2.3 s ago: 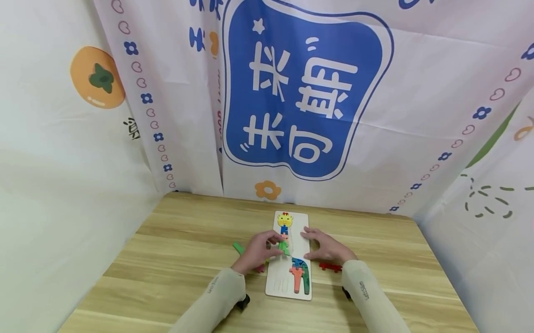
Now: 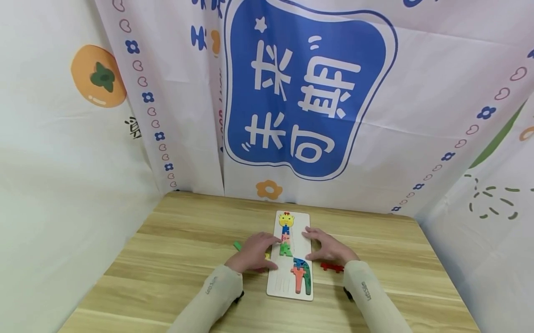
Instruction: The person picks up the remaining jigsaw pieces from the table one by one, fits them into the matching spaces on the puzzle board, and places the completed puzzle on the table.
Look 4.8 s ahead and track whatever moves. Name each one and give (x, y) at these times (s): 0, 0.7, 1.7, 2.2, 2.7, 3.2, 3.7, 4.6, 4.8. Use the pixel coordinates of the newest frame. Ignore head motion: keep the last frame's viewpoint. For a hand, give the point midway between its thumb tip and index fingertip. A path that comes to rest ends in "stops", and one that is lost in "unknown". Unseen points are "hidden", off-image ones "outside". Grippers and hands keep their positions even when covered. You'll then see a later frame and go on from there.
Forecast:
red giraffe mane puzzle piece: (332, 267) (332, 267) (332, 267) (332, 267) (334, 267) (333, 259) (338, 243) stops

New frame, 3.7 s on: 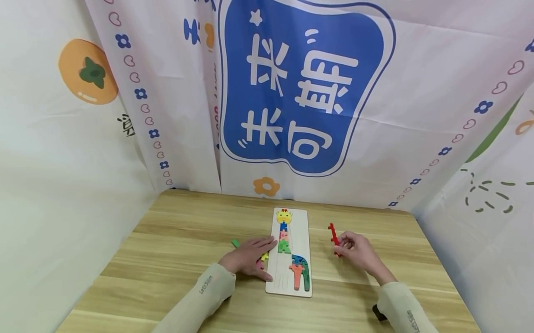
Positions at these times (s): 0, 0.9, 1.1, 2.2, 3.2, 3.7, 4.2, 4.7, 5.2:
red giraffe mane puzzle piece: (335, 240) (336, 237) (333, 237) (300, 236) (290, 234) stops
right hand: (328, 247) (326, 231) (323, 232) (292, 229) (281, 228) stops

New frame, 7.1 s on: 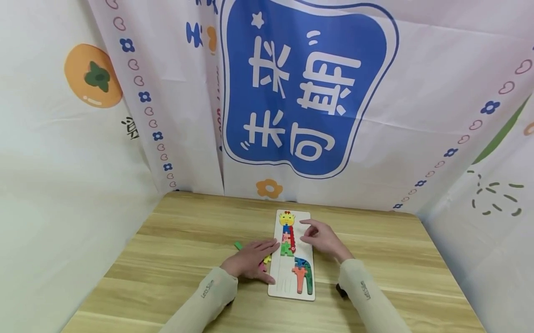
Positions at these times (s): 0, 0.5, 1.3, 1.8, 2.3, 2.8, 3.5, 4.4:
yellow giraffe body puzzle piece: (267, 260) (267, 260) (267, 260) (267, 260) (262, 255) (262, 256) (264, 244) (272, 251)
right hand: (293, 230) (300, 245) unknown

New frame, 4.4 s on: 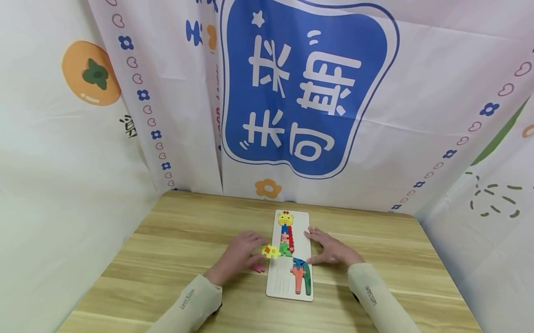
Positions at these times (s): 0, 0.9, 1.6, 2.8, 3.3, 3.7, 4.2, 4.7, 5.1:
yellow giraffe body puzzle piece: (270, 252) (286, 259) stops
left hand: (261, 250) (277, 258) (278, 259) (278, 259) (270, 262) (268, 268) (267, 267) (245, 254) (247, 263)

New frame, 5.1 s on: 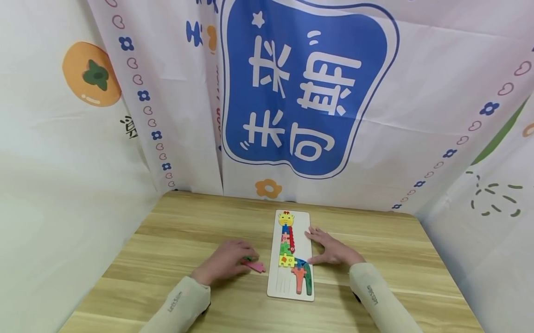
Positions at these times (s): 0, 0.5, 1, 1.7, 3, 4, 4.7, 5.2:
pink giraffe leg puzzle piece: (255, 266) (258, 269) (262, 258) (260, 256) (266, 263) (279, 275) stops
left hand: (248, 263) (256, 270) (260, 256) (257, 248) (261, 256) (275, 271) stops

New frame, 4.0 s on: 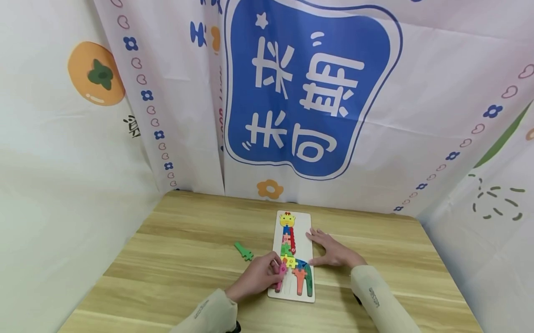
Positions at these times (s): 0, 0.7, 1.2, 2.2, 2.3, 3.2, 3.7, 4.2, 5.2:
green giraffe leg puzzle piece: (244, 252) (244, 252) (244, 252) (244, 252) (244, 252) (244, 250) (248, 255) (256, 251) (263, 251)
left hand: (276, 271) (276, 271) (275, 271) (269, 265) (269, 266) (241, 251) (246, 247) (248, 245) (259, 246)

